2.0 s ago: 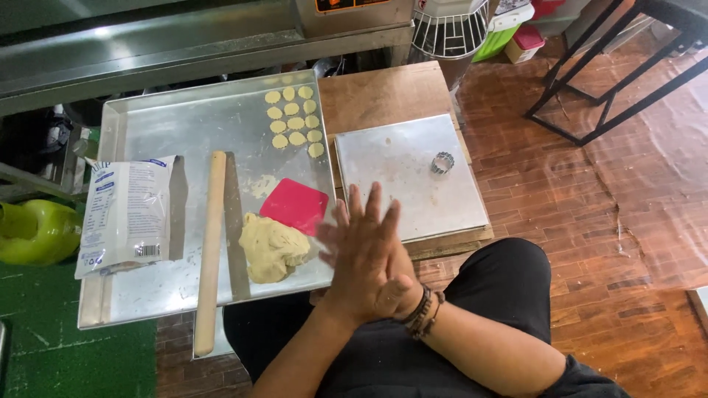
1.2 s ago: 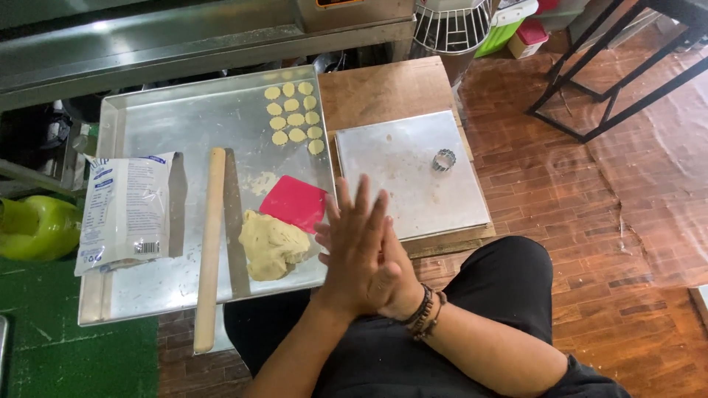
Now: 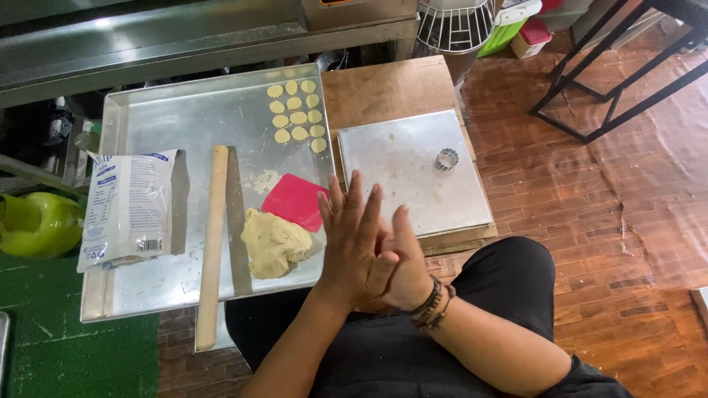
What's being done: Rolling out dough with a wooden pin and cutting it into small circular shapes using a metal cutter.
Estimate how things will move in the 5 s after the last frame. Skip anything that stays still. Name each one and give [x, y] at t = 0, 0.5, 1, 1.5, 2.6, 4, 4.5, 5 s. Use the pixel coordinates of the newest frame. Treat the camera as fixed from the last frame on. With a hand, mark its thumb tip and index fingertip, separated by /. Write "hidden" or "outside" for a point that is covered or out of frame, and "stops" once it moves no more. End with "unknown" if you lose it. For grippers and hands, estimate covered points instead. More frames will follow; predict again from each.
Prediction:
wooden rolling pin: [214, 247] [214, 247] [214, 247] [214, 247] [214, 247] [430, 203] [463, 196] [461, 194]
left hand: [398, 260]/[377, 185] [418, 278]/[398, 197] [405, 270]/[388, 191] [325, 230]/[303, 177] [217, 272]/[204, 266] [365, 237]/[373, 218] [395, 181]/[382, 195] [395, 185]/[399, 168]
right hand: [407, 200]/[338, 190] [389, 212]/[337, 200] [377, 227]/[337, 213] [354, 219]/[339, 217] [406, 190]/[404, 192] [451, 211]/[442, 182] [466, 210]/[464, 189] [467, 208]/[464, 191]

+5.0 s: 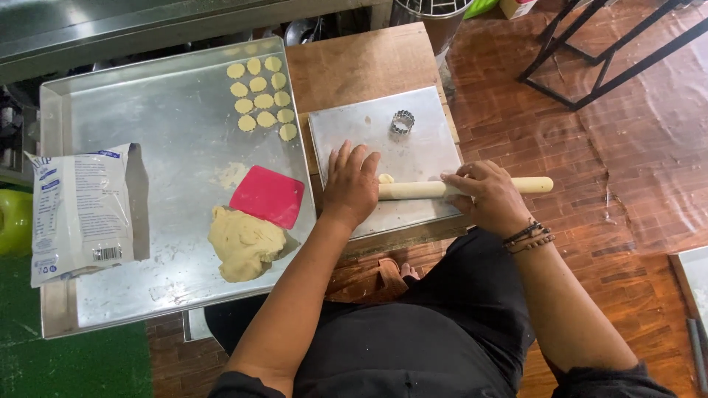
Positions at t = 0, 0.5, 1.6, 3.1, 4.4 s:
wooden rolling pin: [441, 189] [438, 176] [437, 154] [430, 138] [433, 152]
left hand: [373, 175]/[377, 156] [381, 162]/[372, 137] [384, 139]/[368, 112] [379, 111]/[361, 89] [383, 134]/[365, 112]
right hand: [449, 197]/[446, 180] [417, 154]/[437, 133] [395, 137]/[417, 111] [392, 118]/[406, 94] [392, 137]/[409, 115]

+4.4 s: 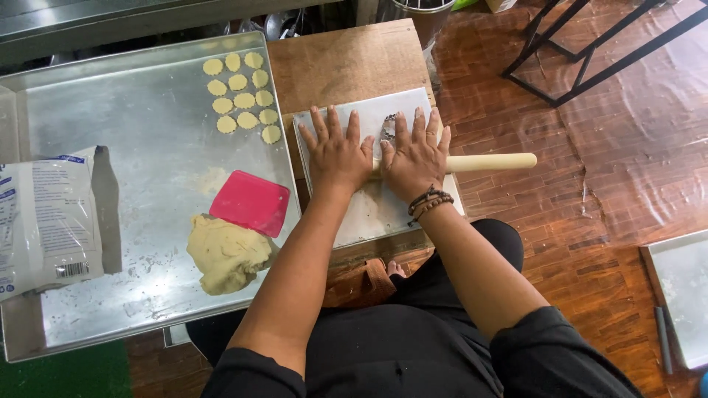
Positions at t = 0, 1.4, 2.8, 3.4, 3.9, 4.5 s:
wooden rolling pin: [428, 165] [427, 190] [427, 149] [427, 161] [426, 177] [428, 196]
left hand: [373, 137]/[353, 113] [374, 199]/[359, 161] [363, 109]/[347, 85] [376, 136]/[354, 111] [373, 171]/[358, 139] [377, 215]/[357, 178]
right hand: [382, 141]/[400, 117] [388, 197]/[402, 163] [382, 114]/[396, 89] [385, 136]/[395, 112] [386, 172]/[403, 141] [389, 211]/[405, 176]

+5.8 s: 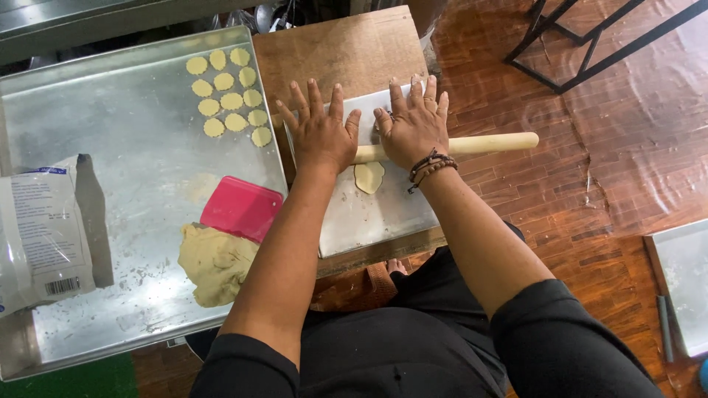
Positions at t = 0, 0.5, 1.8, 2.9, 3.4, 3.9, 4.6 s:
wooden rolling pin: [423, 148] [424, 164] [426, 187] [422, 148] [422, 160] [423, 180] [423, 184]
left hand: [360, 110]/[337, 87] [366, 146]/[347, 120] [370, 199]/[347, 162] [359, 113]/[333, 91] [363, 140]/[340, 115] [365, 185]/[344, 152] [368, 193]/[341, 156]
right hand: [376, 109]/[393, 84] [380, 141]/[400, 116] [383, 193]/[403, 156] [374, 110]/[393, 85] [379, 136]/[396, 108] [381, 176]/[403, 143] [381, 181]/[404, 147]

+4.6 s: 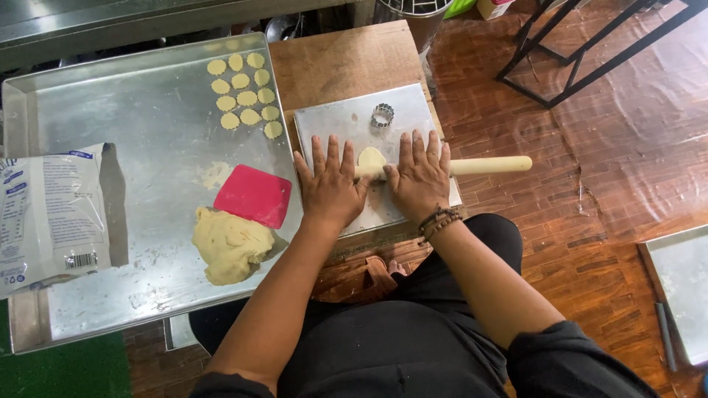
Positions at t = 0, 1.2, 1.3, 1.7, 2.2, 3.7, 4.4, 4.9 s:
wooden rolling pin: [423, 169] [421, 144] [421, 146] [422, 156] [422, 170] [421, 146] [421, 154] [421, 172]
left hand: [372, 177]/[348, 144] [361, 118]/[341, 102] [363, 123]/[342, 107] [366, 145]/[347, 123] [372, 183]/[350, 148] [363, 123]/[341, 107] [367, 148]/[346, 124] [372, 187]/[350, 151]
right hand: [384, 166]/[405, 137] [378, 113]/[400, 93] [378, 119]/[400, 98] [380, 140]/[400, 117] [381, 170]/[404, 140] [377, 115]/[400, 94] [377, 137]/[399, 115] [380, 173]/[402, 142]

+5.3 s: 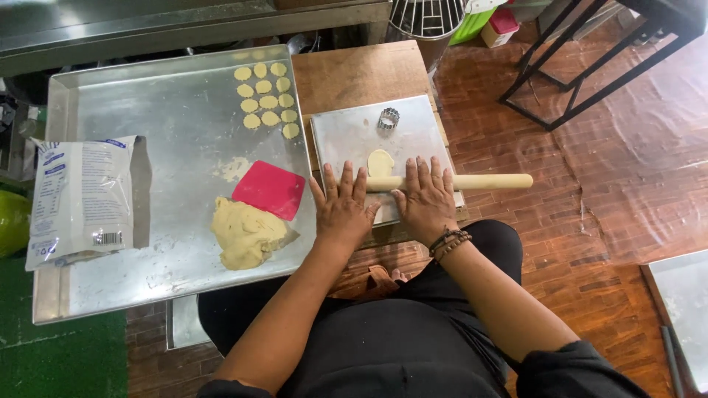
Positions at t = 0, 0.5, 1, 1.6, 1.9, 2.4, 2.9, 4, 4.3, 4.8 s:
wooden rolling pin: [429, 182] [428, 193] [399, 212] [250, 232] [253, 248] [272, 244] [287, 237] stops
round fluted metal cutter: [388, 119] [388, 119] [388, 119] [388, 119] [385, 122] [385, 142] [382, 164] stops
left hand: [379, 205]/[363, 169] [374, 220]/[363, 188] [354, 235]/[353, 212] [245, 284]/[229, 282] [254, 284]/[239, 289] [289, 284]/[270, 270] [300, 273]/[279, 254] [292, 247]/[273, 247] [287, 244]/[272, 246] [286, 246]/[273, 247]
right hand: [393, 194]/[410, 161] [419, 202]/[407, 184] [384, 222]/[365, 211] [395, 147]/[400, 127] [384, 126]/[381, 112] [379, 149]/[377, 134] [378, 174]/[376, 153] stops

